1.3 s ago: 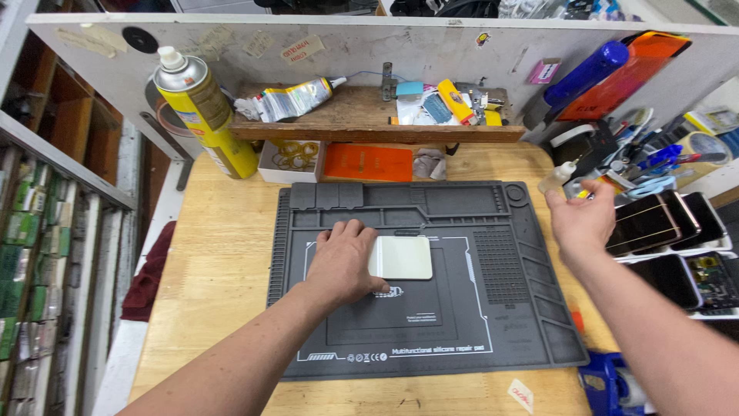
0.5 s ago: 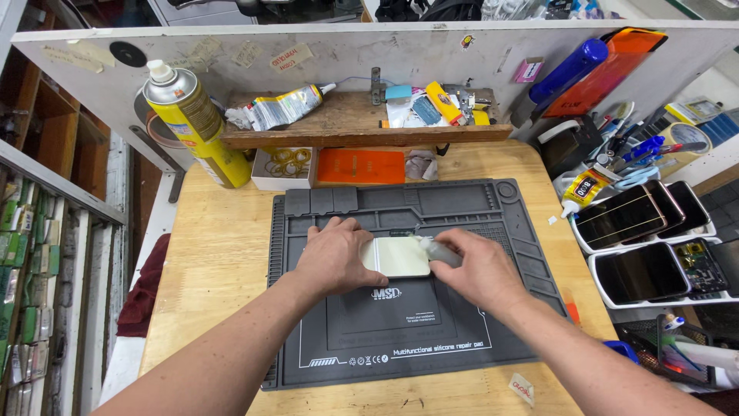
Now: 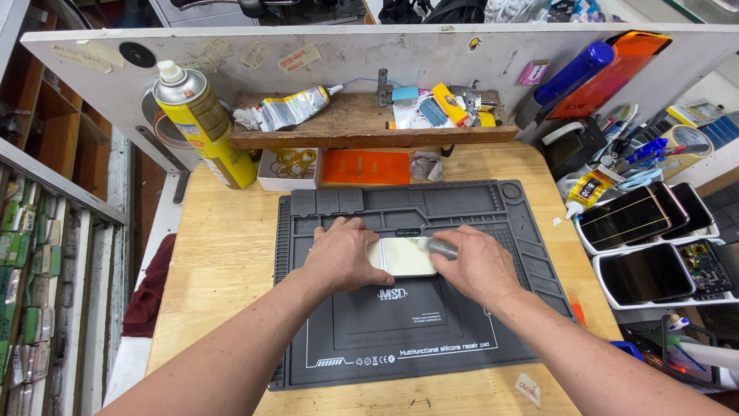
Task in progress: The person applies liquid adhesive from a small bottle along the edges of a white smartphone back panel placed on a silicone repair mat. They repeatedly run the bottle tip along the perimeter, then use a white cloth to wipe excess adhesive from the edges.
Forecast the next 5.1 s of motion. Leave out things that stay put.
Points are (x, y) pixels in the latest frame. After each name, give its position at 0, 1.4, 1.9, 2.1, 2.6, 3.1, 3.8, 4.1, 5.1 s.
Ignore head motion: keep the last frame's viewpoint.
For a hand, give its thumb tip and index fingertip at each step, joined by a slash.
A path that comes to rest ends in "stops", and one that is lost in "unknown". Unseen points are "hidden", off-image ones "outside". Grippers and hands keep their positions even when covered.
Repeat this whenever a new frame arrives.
small translucent dropper bottle: (440, 247) (487, 186) (465, 189) stops
right hand: (437, 257)/(434, 238) (479, 193)/(494, 178) (468, 218)/(471, 212) (413, 240)/(414, 230) (409, 238)/(412, 235) (403, 241)/(406, 238) (415, 241)/(418, 235) stops

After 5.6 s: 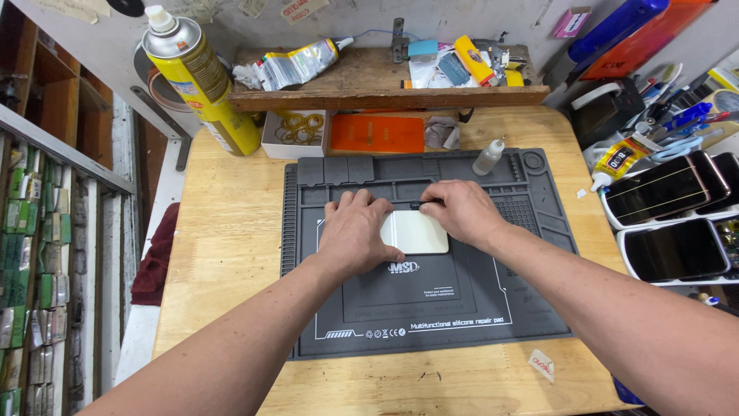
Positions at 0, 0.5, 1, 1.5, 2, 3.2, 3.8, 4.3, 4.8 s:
white flip smartphone: (397, 232) (399, 231) (399, 231) (398, 231) (390, 234) (390, 221) stops
small translucent dropper bottle: (488, 158) (488, 158) (488, 158) (488, 158) (488, 158) (488, 158) (488, 158) (473, 141) (442, 212)
thin black pry blade: (420, 206) (424, 206) (413, 203) (415, 207) (404, 209) (405, 194) stops
right hand: (424, 208)/(426, 201) (426, 210)/(430, 207) (417, 209)/(419, 204) (418, 212)/(420, 210) (406, 212)/(409, 208) (409, 198)/(410, 192) (416, 202)/(422, 175) (468, 141)/(481, 132) (435, 221)/(440, 203)

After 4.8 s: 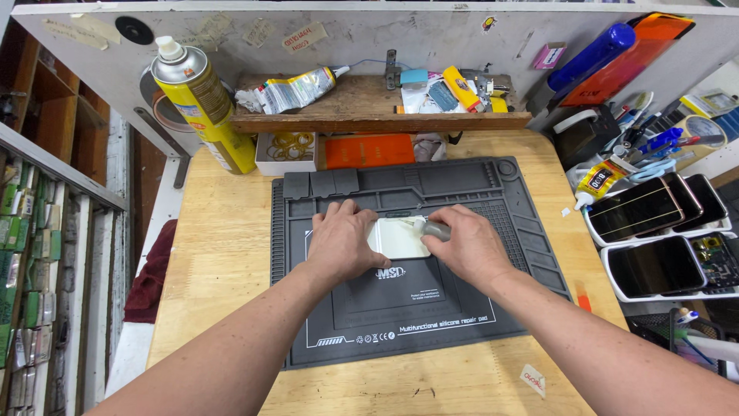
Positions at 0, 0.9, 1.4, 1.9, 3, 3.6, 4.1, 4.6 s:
small translucent dropper bottle: (433, 230) (431, 226) (464, 167) (453, 167) stops
right hand: (427, 238)/(432, 221) (425, 237)/(430, 217) (461, 169)/(467, 155) (425, 211)/(427, 196) (394, 220)/(395, 215) (397, 221)/(399, 217) (401, 221)/(405, 218) (407, 220)/(408, 216)

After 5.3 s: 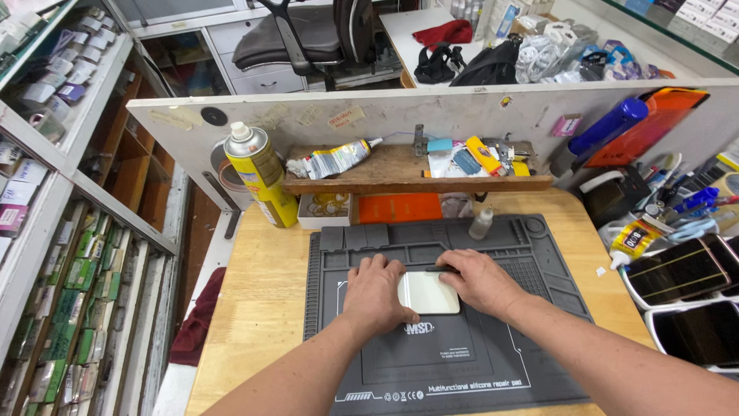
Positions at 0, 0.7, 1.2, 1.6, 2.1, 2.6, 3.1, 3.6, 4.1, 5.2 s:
thin black pry blade: (442, 269) (434, 264) (432, 261) (433, 268) (419, 267) (420, 271) (415, 267) stops
right hand: (442, 276)/(441, 267) (439, 269)/(440, 264) (437, 269)/(441, 264) (436, 271)/(439, 271) (421, 271)/(424, 268) (422, 275)/(426, 274) (419, 271)/(422, 271) stops

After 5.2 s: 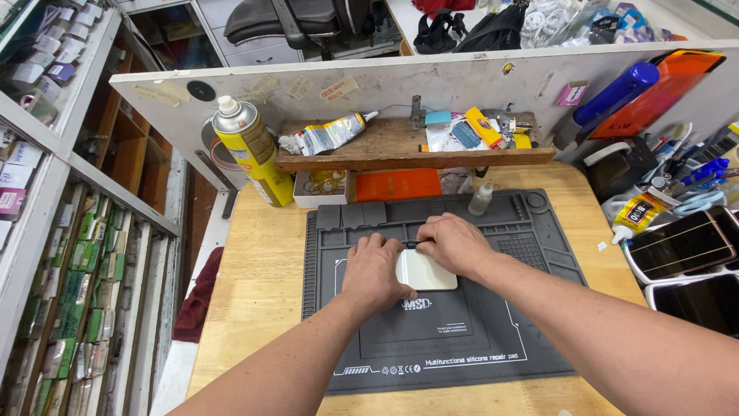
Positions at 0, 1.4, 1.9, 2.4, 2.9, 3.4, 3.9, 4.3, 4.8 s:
white flip smartphone: (408, 270) (418, 296) stops
thin black pry blade: (416, 243) (459, 259) (459, 247) (455, 254) (454, 253) (453, 253) (454, 256) (451, 253) (448, 254)
left hand: (414, 302)/(400, 249) (444, 307)/(408, 262) (442, 308)/(406, 263) (403, 278)/(405, 265) (402, 278)/(404, 264) (402, 279)/(404, 265) (419, 292)/(403, 267) (430, 309)/(405, 261) (432, 320)/(410, 257)
right hand: (418, 250)/(422, 244) (462, 267)/(466, 266) (463, 253)/(468, 252) (457, 258)/(462, 260) (456, 259)/(460, 260) (455, 259)/(461, 260) (455, 262)/(461, 261) (452, 260)/(457, 260) (451, 261)/(457, 252)

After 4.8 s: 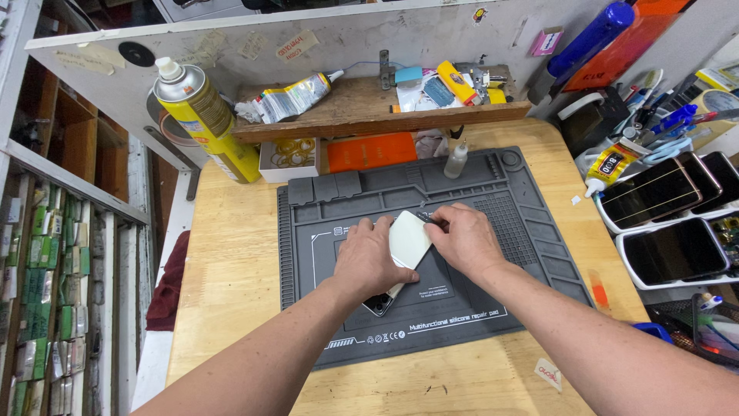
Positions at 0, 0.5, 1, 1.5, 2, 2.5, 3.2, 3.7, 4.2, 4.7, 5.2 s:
white flip smartphone: (397, 260) (397, 262) (398, 256) (402, 248) (409, 243) (407, 245) (402, 251) stops
small translucent dropper bottle: (456, 161) (456, 161) (455, 160) (462, 216) (460, 234) (461, 236) (462, 166) stops
left hand: (415, 286)/(389, 225) (416, 285)/(393, 224) (410, 280)/(376, 246) (412, 265)/(382, 233) (420, 263)/(390, 235) (417, 268)/(391, 240) (409, 277)/(385, 238) (425, 266)/(406, 223) stops
right hand: (430, 227)/(436, 217) (428, 224)/(432, 223) (454, 173)/(476, 149) (456, 228)/(460, 205) (458, 244)/(465, 228) (458, 245)/(464, 231) (459, 173)/(470, 158) (428, 231)/(437, 222) (435, 226)/(439, 224) (428, 222)/(434, 223) (427, 224)/(431, 223)

